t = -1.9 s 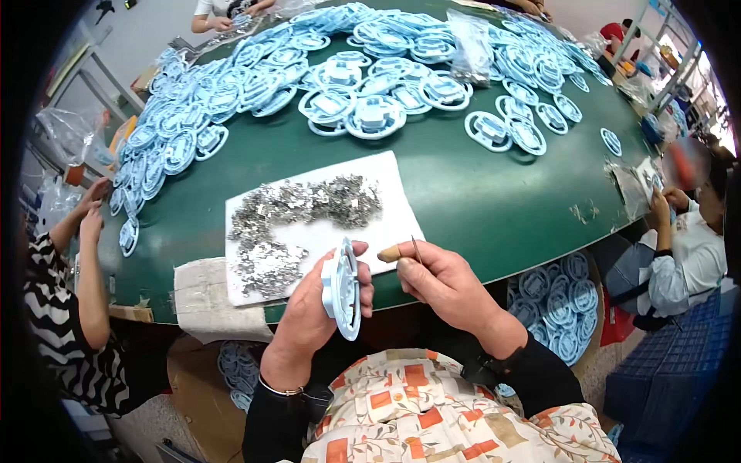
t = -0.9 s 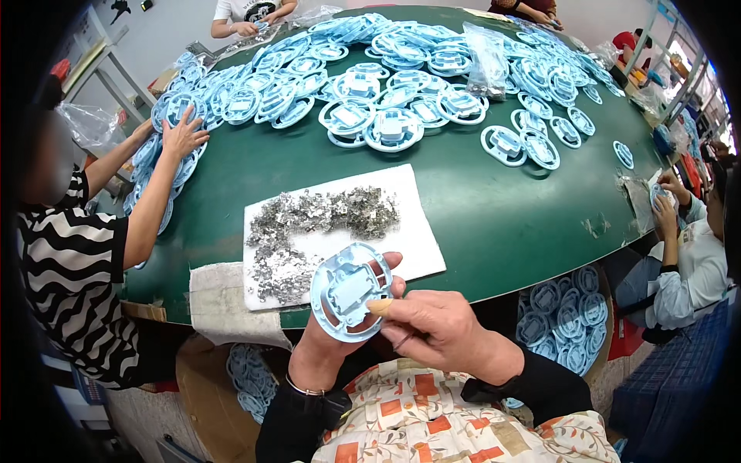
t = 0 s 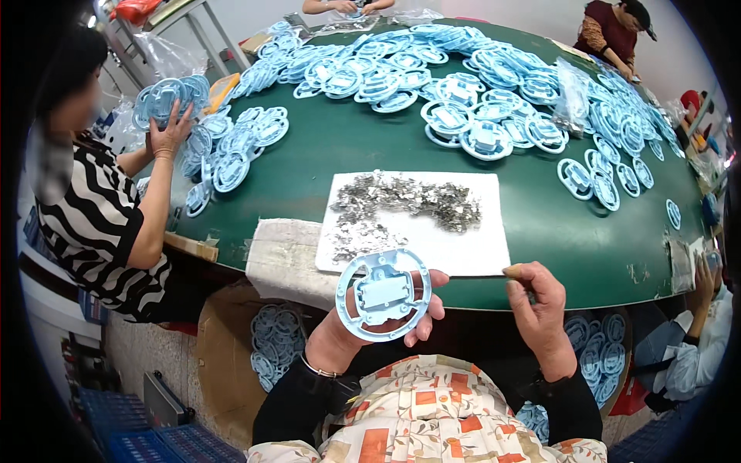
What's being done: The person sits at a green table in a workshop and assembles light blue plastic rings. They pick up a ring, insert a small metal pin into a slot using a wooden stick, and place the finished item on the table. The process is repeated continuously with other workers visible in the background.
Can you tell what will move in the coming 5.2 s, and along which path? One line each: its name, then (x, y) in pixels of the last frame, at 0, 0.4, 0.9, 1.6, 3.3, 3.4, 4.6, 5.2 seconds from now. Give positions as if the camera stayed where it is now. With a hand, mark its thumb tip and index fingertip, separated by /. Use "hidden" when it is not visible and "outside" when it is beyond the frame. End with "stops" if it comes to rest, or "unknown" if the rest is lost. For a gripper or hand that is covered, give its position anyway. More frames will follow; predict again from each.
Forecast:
light blue plastic ring: (383, 294) (253, 324) hidden hidden hidden hidden hidden hidden
light blue plastic ring: hidden hidden hidden hidden (478, 266) (479, 266) (452, 308) (452, 307)
thin metal pick tool: hidden hidden hidden hidden (536, 267) (537, 268) (436, 217) (443, 208)
left hand: (359, 271)/(442, 278) (234, 308)/(285, 303) (213, 326)/(212, 322) (495, 149)/(485, 120) (449, 237)/(458, 213) (448, 238)/(458, 215) (446, 284)/(452, 287) (445, 281)/(453, 284)
right hand: (510, 283)/(510, 273) (544, 253)/(539, 252) (534, 259)/(532, 258) (524, 270)/(524, 265) (517, 270)/(505, 267) (518, 270)/(506, 268) (446, 225)/(446, 219) (447, 223)/(448, 217)

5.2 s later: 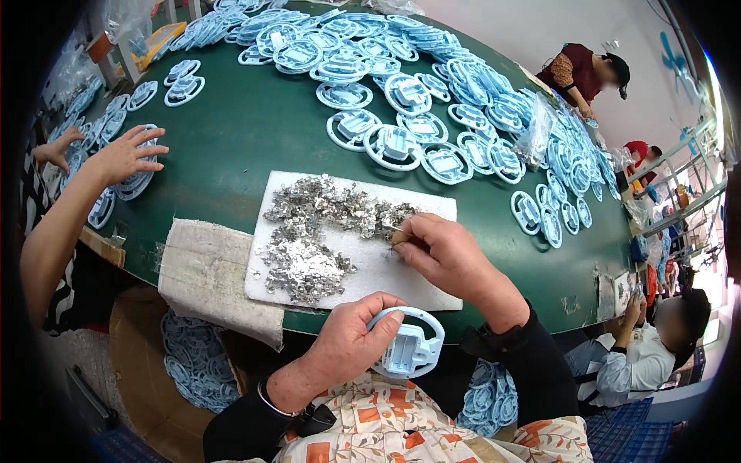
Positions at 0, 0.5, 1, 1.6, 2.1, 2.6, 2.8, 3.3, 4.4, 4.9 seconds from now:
light blue plastic ring: (405, 344) (403, 323) (400, 322) (427, 316) (422, 316) (427, 318) (422, 319) (424, 345) (388, 375) (369, 369)
thin metal pick tool: (399, 233) (457, 279) (462, 310) (468, 316) (456, 300) (447, 297) (475, 295) (466, 315) (438, 297) (350, 251)
left hand: (399, 318)/(403, 317) (391, 300)/(397, 292) (390, 296)/(395, 287) (410, 310)/(407, 283) (427, 322)/(415, 286) (437, 324)/(425, 288) (427, 320)/(418, 286) (428, 337)/(432, 300) (381, 354)/(395, 327) (360, 351)/(370, 323)
right hand: (403, 250)/(403, 243) (443, 294)/(444, 291) (452, 324)/(453, 318) (456, 338)/(455, 339) (457, 319)/(463, 313) (450, 312)/(461, 303) (456, 302)/(464, 294) (447, 320)/(438, 315) (422, 306)/(414, 290) (351, 261)/(351, 247)

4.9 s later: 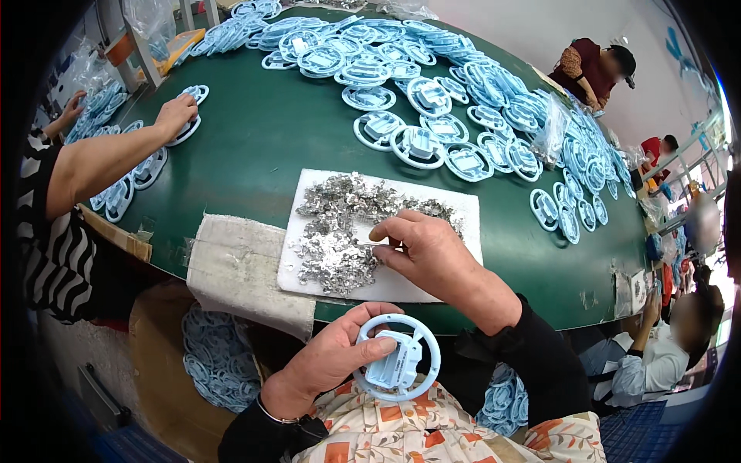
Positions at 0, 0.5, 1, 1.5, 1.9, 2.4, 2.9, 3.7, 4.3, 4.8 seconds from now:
light blue plastic ring: (397, 358) (389, 349) (410, 344) (416, 327) (418, 322) stops
thin metal pick tool: (380, 244) (413, 234) (454, 280) (472, 281) (444, 301) (448, 319) (448, 325) (447, 334) hidden hidden
small metal contact: hidden (388, 249) (418, 292) (441, 295) hidden hidden hidden hidden hidden hidden
left hand: (390, 339)/(399, 314) (368, 307)/(392, 299) (408, 297)/(414, 296) (407, 294)/(416, 290) (410, 288)/(413, 280) stops
right hand: (381, 253)/(380, 241) (397, 248)/(400, 248) (430, 291)/(432, 285) (447, 296)/(450, 294) (437, 310)/(441, 302) (443, 322)/(437, 302) (443, 330)/(429, 303) (458, 324)/(437, 303) stops

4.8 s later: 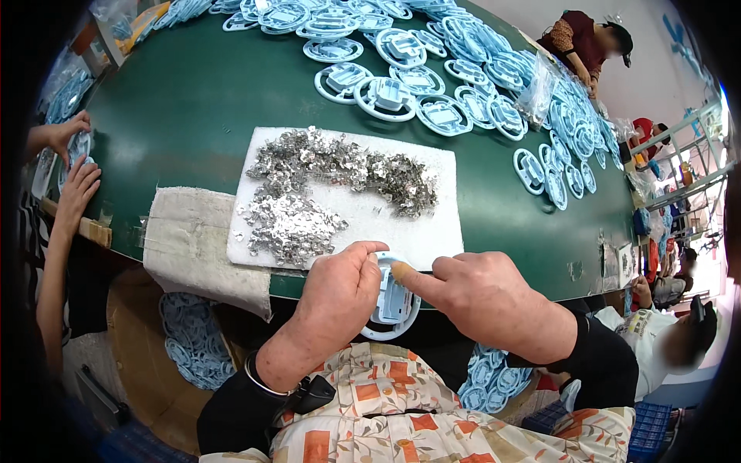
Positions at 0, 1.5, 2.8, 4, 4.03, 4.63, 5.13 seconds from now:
light blue plastic ring: (391, 297) (408, 316) (313, 302) (385, 318) (388, 319) (385, 309) (388, 302)
thin metal pick tool: hidden (447, 278) (405, 251) (365, 169) (379, 171) (413, 222) (424, 228)
small metal contact: hidden hidden hidden hidden hidden (395, 220) (396, 241)
left hand: (374, 254)/(380, 250) (383, 287)/(402, 261) (304, 274)/(367, 251) (377, 288)/(388, 283) (377, 290)/(388, 285) (374, 265)/(389, 251) (384, 246)/(394, 241)
right hand: (438, 294)/(409, 269) (443, 297)/(422, 282) (367, 281)/(376, 280) (366, 187)/(358, 172) (380, 185)/(371, 169) (404, 232)/(404, 223) (419, 257)/(414, 244)

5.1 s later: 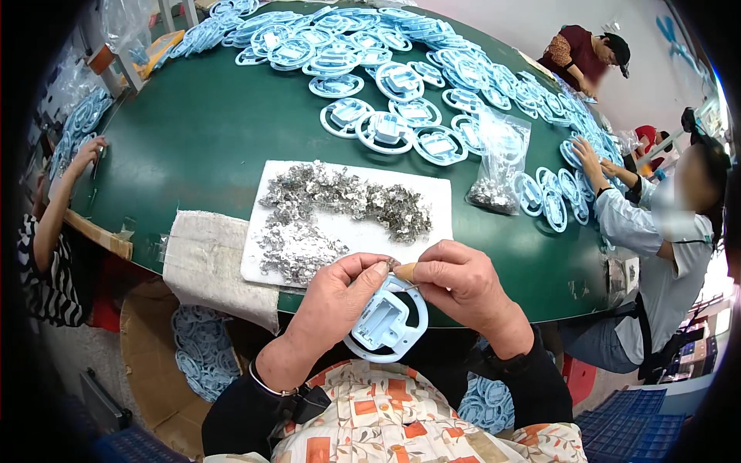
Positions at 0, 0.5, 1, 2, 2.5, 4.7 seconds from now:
light blue plastic ring: (386, 321) (391, 323) (371, 342) (374, 318) (382, 328) (381, 308)
thin metal pick tool: (418, 253) (428, 259) (383, 226) (376, 227) (412, 279) (401, 297)
small metal contact: (393, 265) (405, 277) hidden hidden hidden hidden
left hand: (381, 270)/(392, 266) (396, 281)/(398, 280) (375, 305)/(380, 306) (354, 266)/(362, 258) (396, 306)/(390, 296) (382, 286)/(376, 267)
right hand: (413, 279)/(407, 267) (412, 277)/(414, 276) (386, 237)/(386, 230) (363, 250)/(364, 250) (416, 299)/(415, 290) (407, 298)/(408, 287)

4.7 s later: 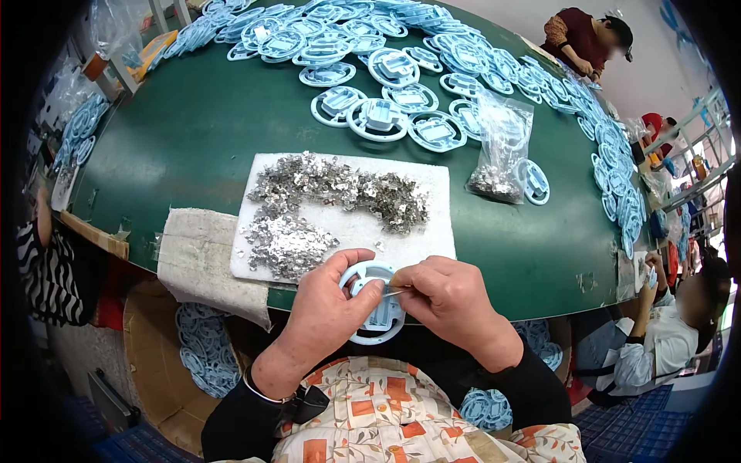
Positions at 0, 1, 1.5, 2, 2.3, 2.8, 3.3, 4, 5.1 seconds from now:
light blue plastic ring: (375, 304) (374, 305) (375, 304) (375, 305) (387, 312) (354, 302) (355, 293) (181, 344) hidden
thin metal pick tool: (396, 293) (405, 298) (409, 287) (413, 275) (416, 268) (410, 304) hidden hidden hidden
left hand: (376, 282)/(371, 261) (379, 283)/(374, 262) (362, 274)/(370, 260) (357, 275)/(368, 262) (368, 284)/(382, 263) (356, 284)/(391, 264) (352, 278)/(401, 261) (158, 324)/(208, 312) (376, 149)/(390, 111)
right hand: (402, 293)/(403, 283) (402, 298)/(406, 290) (422, 309)/(399, 281) (424, 306)/(405, 276) (414, 290)/(403, 279) (409, 313)/(395, 278) (389, 335)/(362, 310) (486, 281)/(478, 267) (461, 298)/(461, 282)

